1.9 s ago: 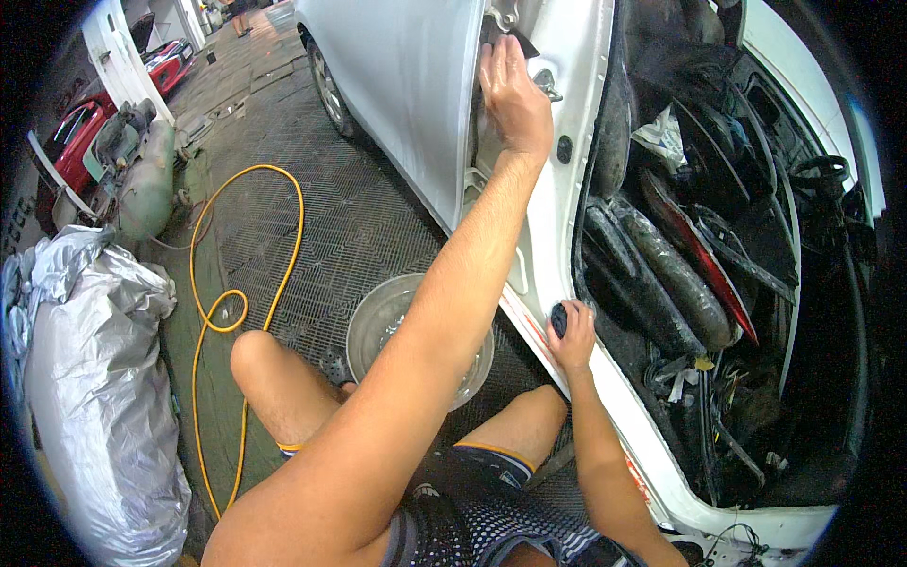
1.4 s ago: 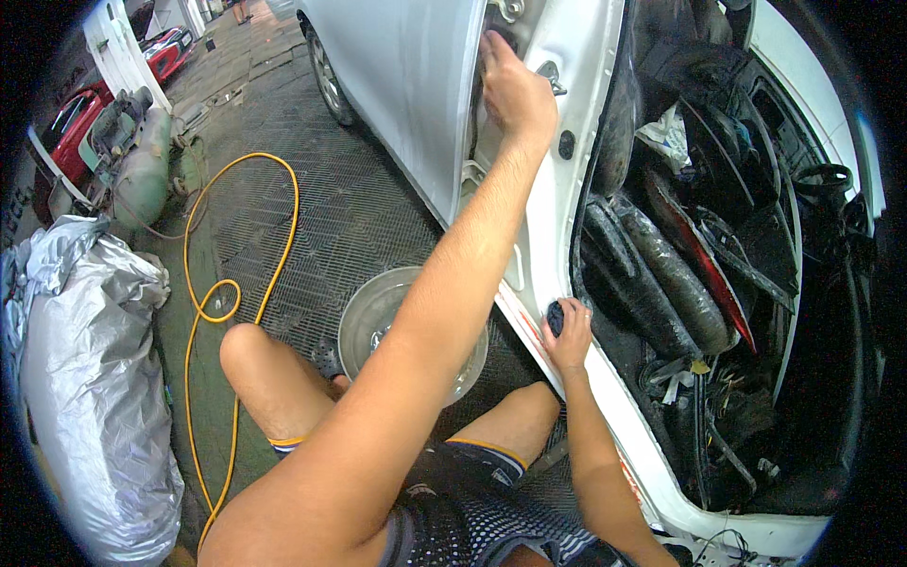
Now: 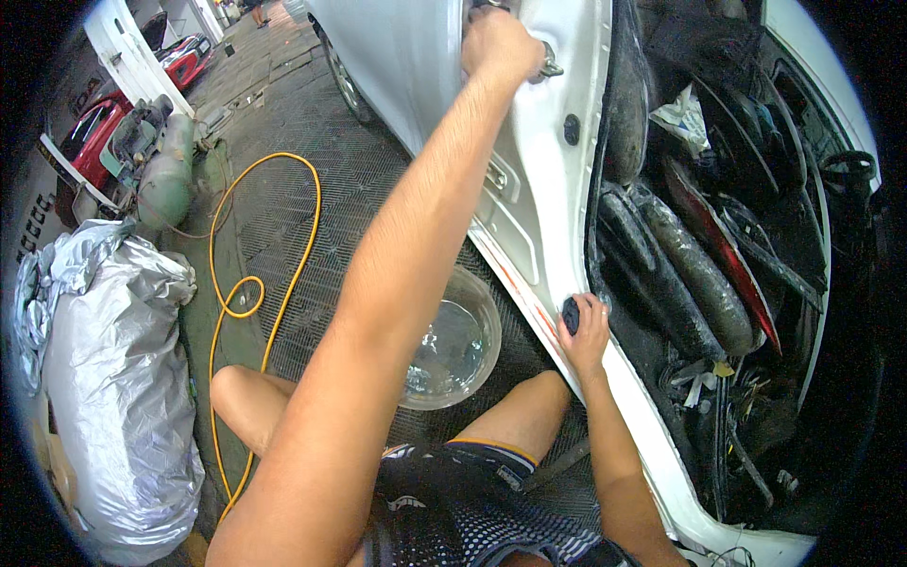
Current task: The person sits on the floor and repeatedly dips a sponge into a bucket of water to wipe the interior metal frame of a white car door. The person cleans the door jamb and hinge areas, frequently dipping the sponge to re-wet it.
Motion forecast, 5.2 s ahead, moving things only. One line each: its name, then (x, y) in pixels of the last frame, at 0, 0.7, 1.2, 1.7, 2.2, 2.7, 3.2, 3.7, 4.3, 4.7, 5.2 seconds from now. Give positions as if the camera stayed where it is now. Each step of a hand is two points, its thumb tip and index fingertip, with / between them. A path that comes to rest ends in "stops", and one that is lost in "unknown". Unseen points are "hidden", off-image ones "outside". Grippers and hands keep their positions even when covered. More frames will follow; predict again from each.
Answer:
dark blue sponge cloth: (571, 315) (538, 324) (474, 391) (537, 22) outside outside outside outside (604, 21) (616, 53) outside
black sandpaper piece: (486, 9) (440, 321) hidden hidden hidden (493, 62) (500, 57) (524, 28) (518, 93) (552, 58) outside
left hand: (523, 41)/(498, 34) (445, 320)/(446, 316) (438, 346)/(435, 343) (538, 92)/(543, 86) (509, 117)/(494, 114) (532, 80)/(508, 69) (536, 61)/(526, 58) (538, 53)/(519, 31) (507, 89)/(491, 110) (578, 57)/(530, 48) outside
right hand: (557, 316)/(572, 295) (519, 330)/(529, 308) (442, 384)/(446, 378) (514, 26)/(543, 30) outside outside outside outside (580, 27)/(556, 18) (578, 36)/(587, 45) outside

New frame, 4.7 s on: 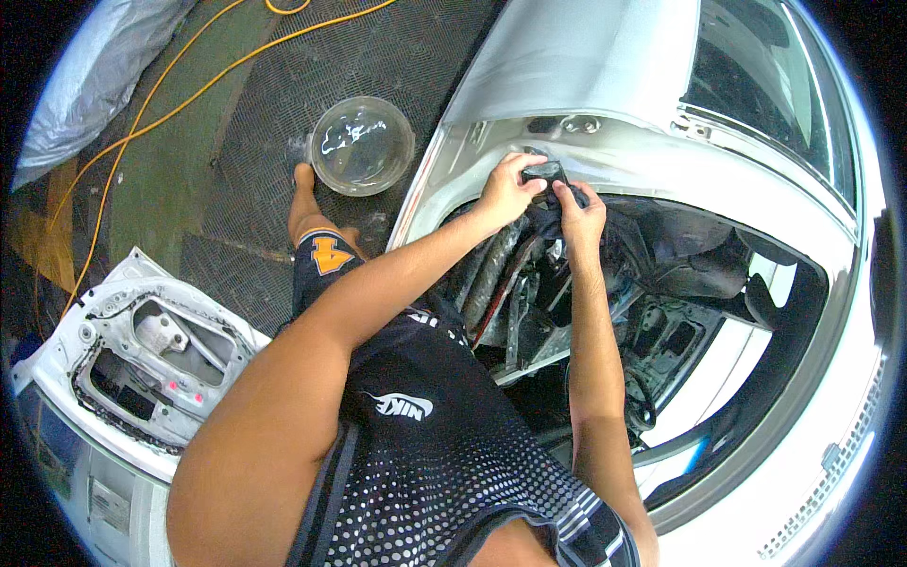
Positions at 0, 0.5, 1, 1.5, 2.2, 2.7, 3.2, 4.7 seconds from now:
dark blue sponge cloth: (560, 206) (622, 211) (687, 172) (651, 140) (659, 139) (687, 175) stops
black sandpaper piece: (543, 173) (607, 156) (606, 134) hidden hidden (594, 166) (565, 141) hidden
left hand: (546, 188)/(546, 160) (594, 178)/(602, 151) (611, 144)/(596, 149) (613, 151)/(605, 163) (622, 162)/(619, 169) (598, 196)/(584, 170) (565, 155)/(570, 138) (496, 152)/(503, 141)
right hand: (559, 186)/(564, 188) (640, 177)/(641, 174) (679, 153)/(692, 137) (646, 131)/(652, 113) (660, 112)/(672, 123) (689, 144)/(698, 160) (690, 145)/(700, 158) (695, 148)/(704, 154)

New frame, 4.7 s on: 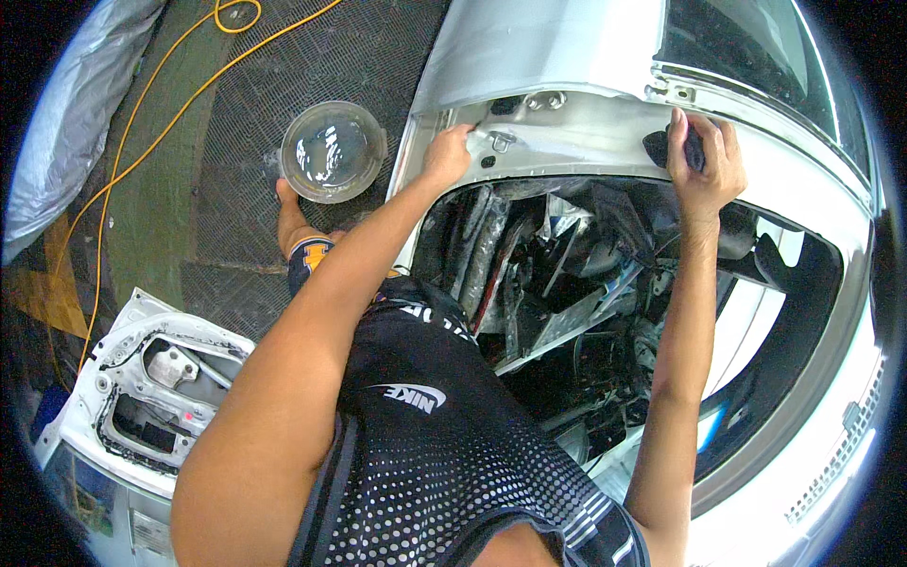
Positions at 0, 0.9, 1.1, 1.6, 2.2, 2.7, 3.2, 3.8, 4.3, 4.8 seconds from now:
dark blue sponge cloth: (677, 147) (633, 139) (502, 200) (429, 292) (317, 220) (392, 245) (514, 173) (331, 283) (208, 236) (204, 247)
black sandpaper piece: hidden (244, 147) (208, 155) (250, 90) (359, 138) (523, 123) (624, 164) hidden hidden hidden
left hand: (466, 139)/(473, 126) (255, 143)/(252, 133) (211, 151)/(210, 145) (252, 88)/(254, 84) (360, 132)/(367, 127) (527, 111)/(535, 113) (607, 129)/(626, 163) (603, 111)/(596, 142) (574, 99)/(568, 130) (525, 104)/(520, 126)
right hand: (678, 112)/(689, 118) (628, 110)/(639, 113) (516, 178)/(512, 176) (463, 286)/(444, 274) (349, 189)/(349, 180) (419, 242)/(422, 231) (571, 180)/(554, 162) (358, 299)/(354, 284) (229, 262)/(226, 248) (226, 271)/(223, 253)

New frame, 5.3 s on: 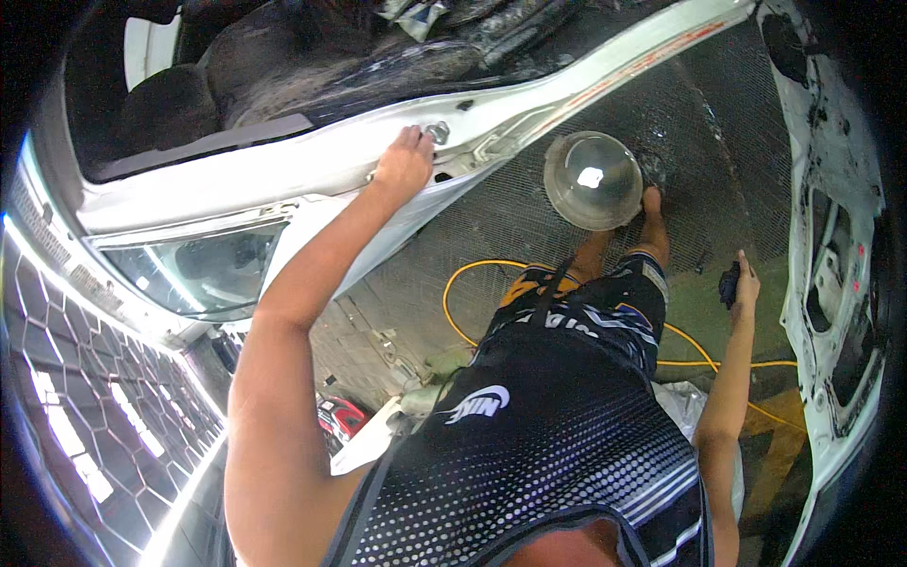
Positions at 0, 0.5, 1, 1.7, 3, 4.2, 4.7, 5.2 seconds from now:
dark blue sponge cloth: (728, 285) (720, 276) (725, 317) (728, 328) (627, 160) (602, 176) hidden hidden
black sandpaper piece: hidden hidden hidden hidden (588, 210) (403, 139) (401, 115) (396, 130)
left hand: (415, 160)/(422, 142) (345, 185)/(361, 150) (314, 182)/(330, 150) (298, 186)/(321, 153) (593, 209)/(588, 203) (405, 141)/(395, 138) (400, 131)/(393, 122) (392, 130)/(385, 136)
right hand: (742, 251)/(734, 263) (730, 242)/(729, 255) (735, 284)/(739, 299) (740, 295)/(737, 309) (614, 175)/(613, 147) (617, 173)/(599, 172) stops

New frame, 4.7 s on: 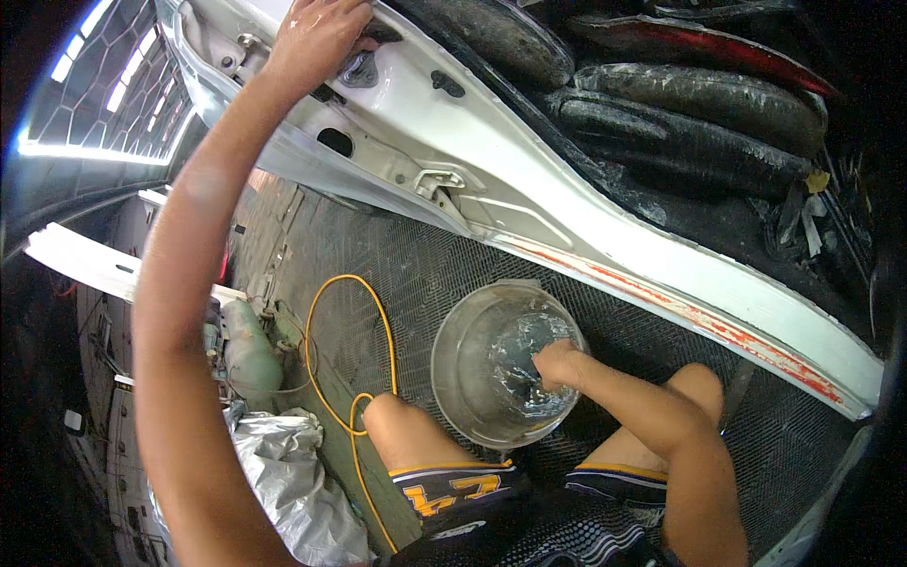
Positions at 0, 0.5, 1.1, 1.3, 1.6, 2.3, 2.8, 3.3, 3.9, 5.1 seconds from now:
dark blue sponge cloth: hidden hidden (525, 371) hidden hidden hidden (529, 349) (522, 346) (470, 299) (479, 301)
black sandpaper piece: (377, 31) (347, 37) (319, 51) (314, 58) (319, 82) (342, 65) (508, 343) (501, 337) (446, 110) (419, 77)
left hand: (357, 46)/(354, 25) (344, 33)/(323, 27) (318, 60)/(311, 48) (308, 74)/(297, 62) (326, 82)/(311, 90) (359, 73)/(336, 73) (510, 351)/(506, 348) (509, 336)/(502, 317) (468, 291)/(458, 278) (476, 293)/(468, 279)
right hand: (550, 384)/(548, 370) (552, 382)/(548, 364) (548, 379)/(547, 364) (548, 379)/(545, 362) (546, 379)/(546, 366) (549, 377)/(545, 357) (502, 321)/(509, 333) (511, 315)/(511, 315) (443, 100)/(460, 109) (405, 75)/(417, 67)

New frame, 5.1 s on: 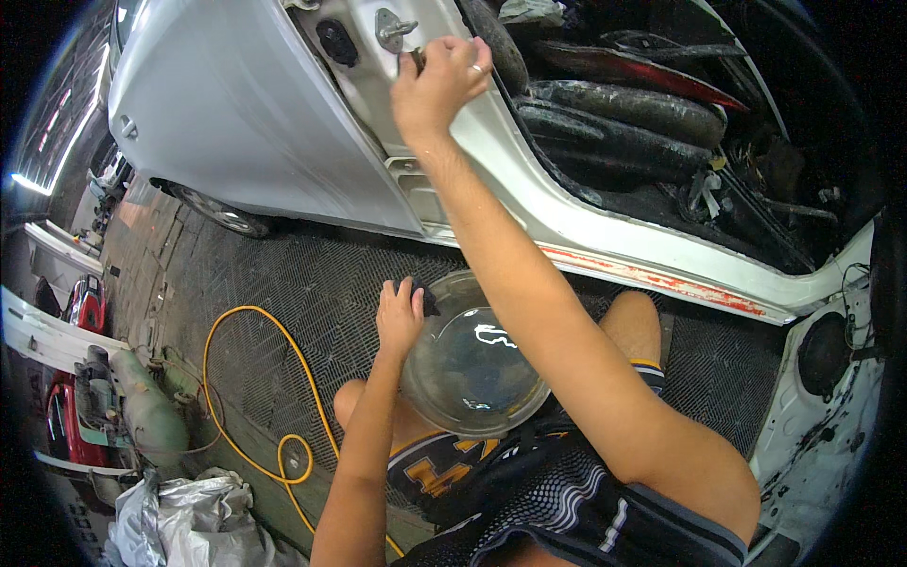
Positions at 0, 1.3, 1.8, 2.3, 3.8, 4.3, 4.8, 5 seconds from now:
dark blue sponge cloth: (422, 301) (423, 299) (425, 302) (427, 298) (428, 295) (418, 298) (499, 387) (481, 392)
black sandpaper piece: (417, 60) (441, 298) (470, 326) (443, 39) (437, 136) (485, 367) hidden hidden
left hand: (419, 293)/(407, 280) (419, 292)/(406, 279) (423, 292)/(410, 279) (429, 292)/(416, 279) (425, 284)/(414, 275) (431, 304)/(414, 290) (498, 402)/(497, 389) (494, 397)/(483, 378)
right hand: (402, 56)/(418, 50) (446, 305)/(455, 303) (472, 327)/(478, 319) (443, 34)/(456, 23) (435, 140)/(449, 138) (493, 365)/(493, 361) (509, 338)/(506, 333) (505, 333)/(501, 328)

